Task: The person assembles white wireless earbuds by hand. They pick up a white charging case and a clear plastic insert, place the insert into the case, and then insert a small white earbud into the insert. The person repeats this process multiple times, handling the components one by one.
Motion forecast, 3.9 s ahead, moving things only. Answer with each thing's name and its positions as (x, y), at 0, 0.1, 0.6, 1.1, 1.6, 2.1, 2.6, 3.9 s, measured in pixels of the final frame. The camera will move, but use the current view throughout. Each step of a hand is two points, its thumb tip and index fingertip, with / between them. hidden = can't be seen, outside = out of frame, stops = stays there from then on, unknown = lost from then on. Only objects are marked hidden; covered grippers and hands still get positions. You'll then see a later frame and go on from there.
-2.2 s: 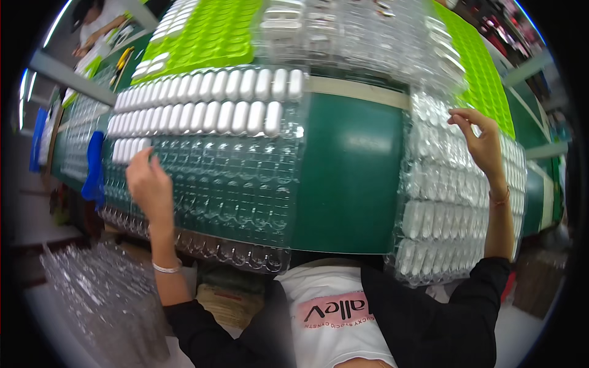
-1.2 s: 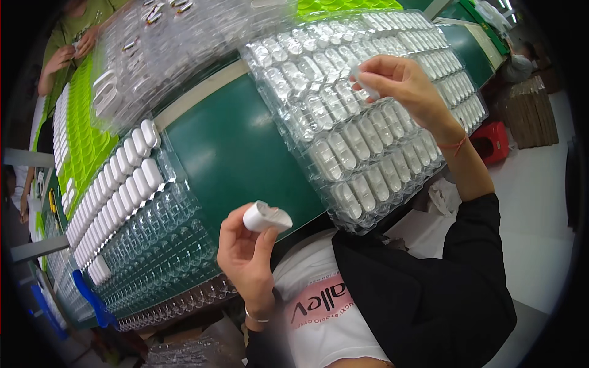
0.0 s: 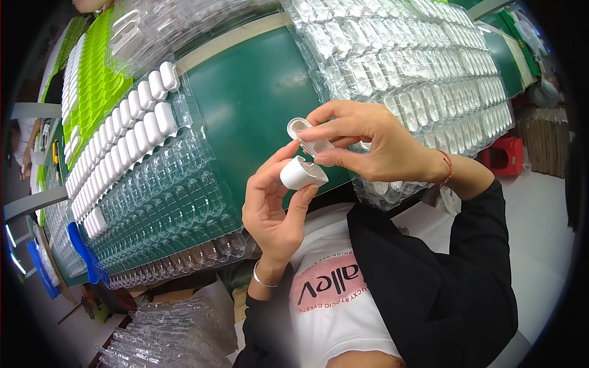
white charging case body: (303, 174) (303, 173) (305, 169) (296, 170) (304, 158) (307, 151) (298, 172) (137, 15)
white charging case lid: (310, 138) (310, 137) (312, 138) (311, 139) (308, 131) (310, 128) (292, 142) (134, 6)
left hand: (314, 186)/(287, 162) (316, 185)/(287, 162) (315, 180)/(291, 155) (287, 179)/(279, 156) (305, 167)/(289, 149) (312, 161)/(293, 146) (305, 180)/(281, 168) (209, 226)/(218, 217)
right hand: (326, 158)/(302, 139) (326, 157)/(302, 140) (325, 154)/(302, 137) (325, 151)/(303, 136) (328, 146)/(306, 136) (332, 142)/(305, 132) (313, 157)/(292, 150) (153, 2)/(147, 5)

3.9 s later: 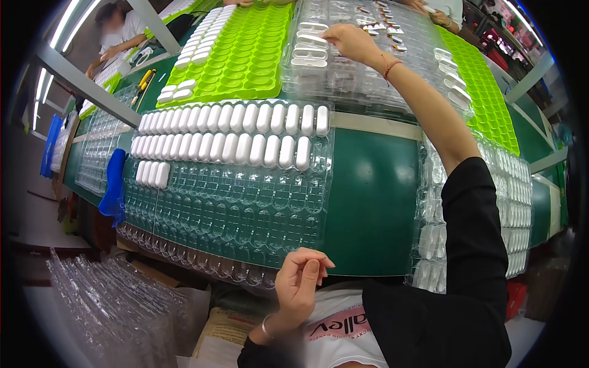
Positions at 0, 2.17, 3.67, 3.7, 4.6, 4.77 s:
white charging case body: (163, 175) (380, 240) (382, 246) (382, 246) (387, 245) (390, 244)
left hand: (313, 262)/(321, 259) (374, 247)/(370, 221) (380, 254)/(369, 228) (380, 254)/(368, 228) (377, 248)/(371, 226) (380, 248)/(375, 225)
right hand: (331, 40)/(323, 37) (411, 243)/(397, 229) (399, 249)/(396, 233) (399, 249)/(395, 234) (402, 240)/(401, 231) (402, 241)/(402, 231)

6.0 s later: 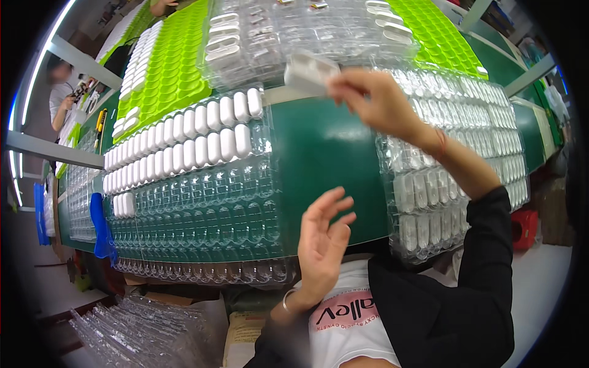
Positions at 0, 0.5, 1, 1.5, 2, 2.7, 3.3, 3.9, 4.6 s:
white charging case body: (307, 80) (227, 10) stops
white charging case lid: (313, 63) (229, 3) (226, 8) stops
white charging case body: (129, 205) (129, 205) (129, 205) (126, 203) (316, 232) (330, 210) (334, 206) (346, 204) (339, 201)
white charging case lid: hidden hidden hidden hidden (465, 85) (366, 168) (357, 186) (359, 181) (345, 179)
left hand: (344, 224)/(334, 192) (315, 240)/(311, 226) (261, 243)/(257, 237) (126, 203)/(122, 206) (323, 233)/(310, 221) (343, 218)/(322, 194) (342, 218)/(324, 194) (352, 213)/(335, 187) (348, 211)/(326, 196)
right hand: (335, 93)/(329, 85) (244, 13)/(247, 11) (247, 11)/(241, 10) (411, 120)/(405, 113) (464, 87)/(466, 86) (373, 186)/(358, 162) (366, 203)/(352, 186) (367, 196)/(359, 185) (367, 205)/(362, 193)

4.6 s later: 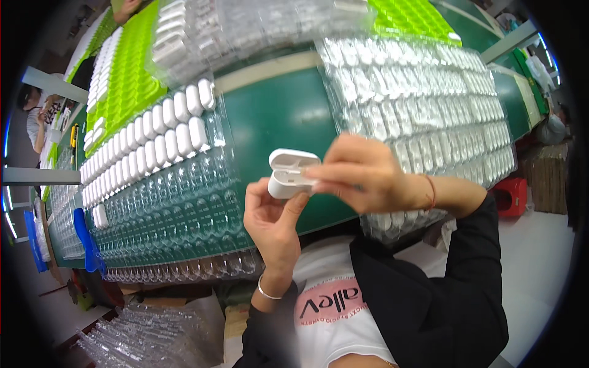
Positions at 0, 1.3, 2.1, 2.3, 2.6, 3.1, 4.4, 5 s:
white charging case body: (102, 216) (102, 216) (107, 206) (168, 231) (228, 224) (271, 197) (287, 187) (292, 189)
white charging case lid: hidden hidden hidden hidden hidden (329, 126) (304, 167) (304, 171)
left hand: (304, 194)/(279, 181) (209, 222)/(212, 220) (107, 216)/(97, 211) (169, 237)/(153, 224) (233, 230)/(216, 215) (280, 211)/(256, 179) (289, 201)/(268, 171) (295, 202)/(275, 174)
right hand: (322, 186)/(312, 174) outside (477, 79)/(474, 82) (462, 65)/(463, 66) (436, 54)/(440, 53) (341, 146)/(326, 122) (315, 185)/(300, 168) (311, 180)/(300, 170)

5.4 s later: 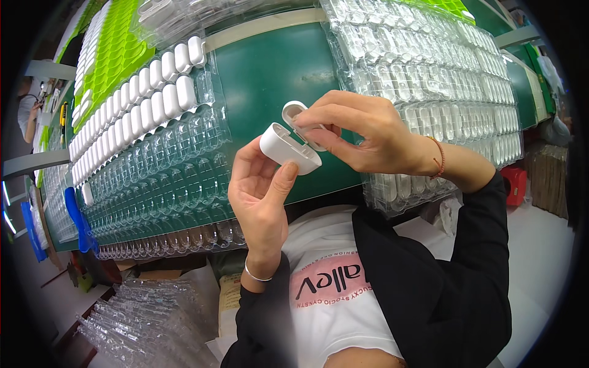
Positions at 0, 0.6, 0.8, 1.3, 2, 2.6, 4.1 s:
white charging case body: (290, 149) (297, 148) (298, 163) (299, 141) (290, 167) (311, 180) (311, 175)
white charging case lid: (304, 125) (305, 121) (304, 134) (303, 118) (296, 144) (321, 158) (322, 154)
white case insert with electronics: hidden hidden hidden hidden outside outside (305, 119)
left hand: (294, 164)/(271, 135) (304, 163)/(281, 132) (301, 178)/(282, 147) (309, 161)/(270, 126) (315, 177)/(260, 151) (334, 193)/(287, 161) (342, 189)/(281, 149)
right hand: (313, 137)/(302, 126) (321, 137)/(308, 128) (318, 146)/(305, 136) (320, 153)/(325, 150) outside outside (326, 147)/(301, 119)

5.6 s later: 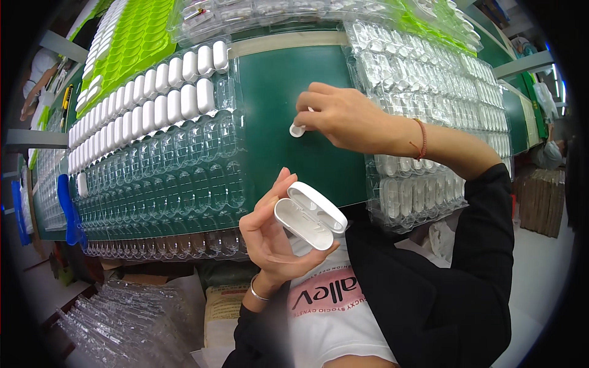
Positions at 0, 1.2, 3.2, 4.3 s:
white charging case body: (303, 224) (309, 166) (321, 195) (314, 209)
white charging case lid: (318, 205) (307, 130) (319, 185) (311, 201)
white case insert with electronics: (302, 125) (312, 145) hidden hidden
left hand: (338, 238)/(278, 199) (329, 169)/(286, 148) (322, 208)/(294, 174) (310, 216)/(311, 197)
right hand: (317, 128)/(306, 126) (332, 154)/(326, 147) (335, 201)/(316, 177) (333, 200)/(321, 192)

